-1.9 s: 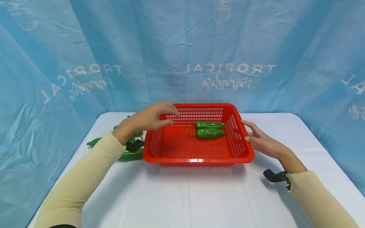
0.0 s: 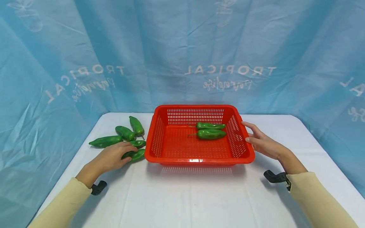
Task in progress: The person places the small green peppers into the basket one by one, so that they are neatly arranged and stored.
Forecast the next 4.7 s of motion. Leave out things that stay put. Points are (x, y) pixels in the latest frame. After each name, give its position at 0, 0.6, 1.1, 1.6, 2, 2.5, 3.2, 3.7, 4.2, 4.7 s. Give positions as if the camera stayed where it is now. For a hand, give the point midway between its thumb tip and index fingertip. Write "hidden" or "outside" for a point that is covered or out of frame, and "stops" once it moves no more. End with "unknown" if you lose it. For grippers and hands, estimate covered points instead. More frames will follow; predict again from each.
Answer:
green pepper: (133, 155) (132, 159) (131, 166) (131, 169) (131, 168) (129, 163) (123, 136) (128, 122) (154, 119) (176, 124)
left hand: (134, 157) (135, 157) (137, 162) (139, 166) (139, 166) (134, 160) (126, 133) (132, 119) (160, 116) (183, 123)

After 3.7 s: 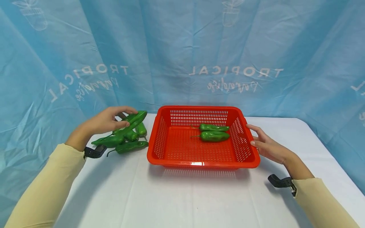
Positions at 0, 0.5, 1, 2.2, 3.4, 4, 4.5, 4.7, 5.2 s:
green pepper: (130, 122) (156, 120) (179, 125) (210, 139) (214, 147) (215, 147) (214, 144) stops
left hand: (134, 120) (162, 116) (186, 124) (216, 138) (221, 146) (220, 145) (219, 144) (219, 143) (217, 127)

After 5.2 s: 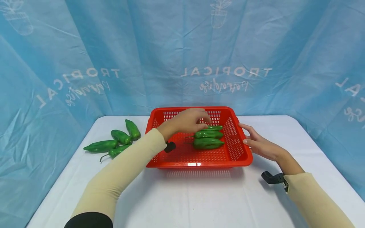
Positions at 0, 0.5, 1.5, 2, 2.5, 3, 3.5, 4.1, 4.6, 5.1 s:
green pepper: (120, 151) (120, 151) (120, 151) (125, 149) (126, 149) (126, 154) (125, 162) (125, 165) (123, 158) (122, 153)
left hand: (210, 127) (159, 133) (117, 145) (125, 154) (125, 153) (127, 151) (130, 155) (132, 161) (127, 156) (125, 152)

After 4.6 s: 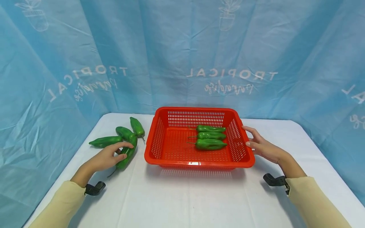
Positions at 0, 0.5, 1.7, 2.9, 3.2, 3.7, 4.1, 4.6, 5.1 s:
green pepper: (127, 154) (126, 149) (150, 134) (199, 139) (203, 142) (207, 145) (212, 150) stops
left hand: (131, 153) (129, 149) (151, 137) (204, 140) (208, 142) (212, 147) (216, 153) stops

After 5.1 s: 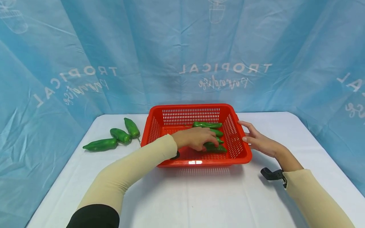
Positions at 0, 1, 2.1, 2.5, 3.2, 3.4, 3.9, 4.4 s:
left hand: (212, 150) (214, 147) (167, 136) (132, 140) (109, 146) (104, 148) stops

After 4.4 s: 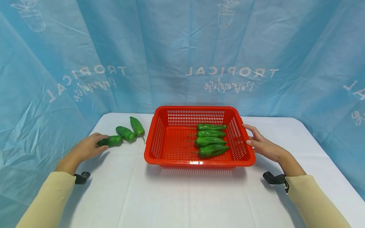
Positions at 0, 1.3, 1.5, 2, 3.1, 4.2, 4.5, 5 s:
green pepper: (108, 142) (105, 148) (106, 149) (106, 150) (108, 129) (161, 123) (181, 121) (206, 126)
left hand: (109, 142) (107, 141) (108, 143) (110, 145) (108, 124) (167, 121) (187, 121) (211, 126)

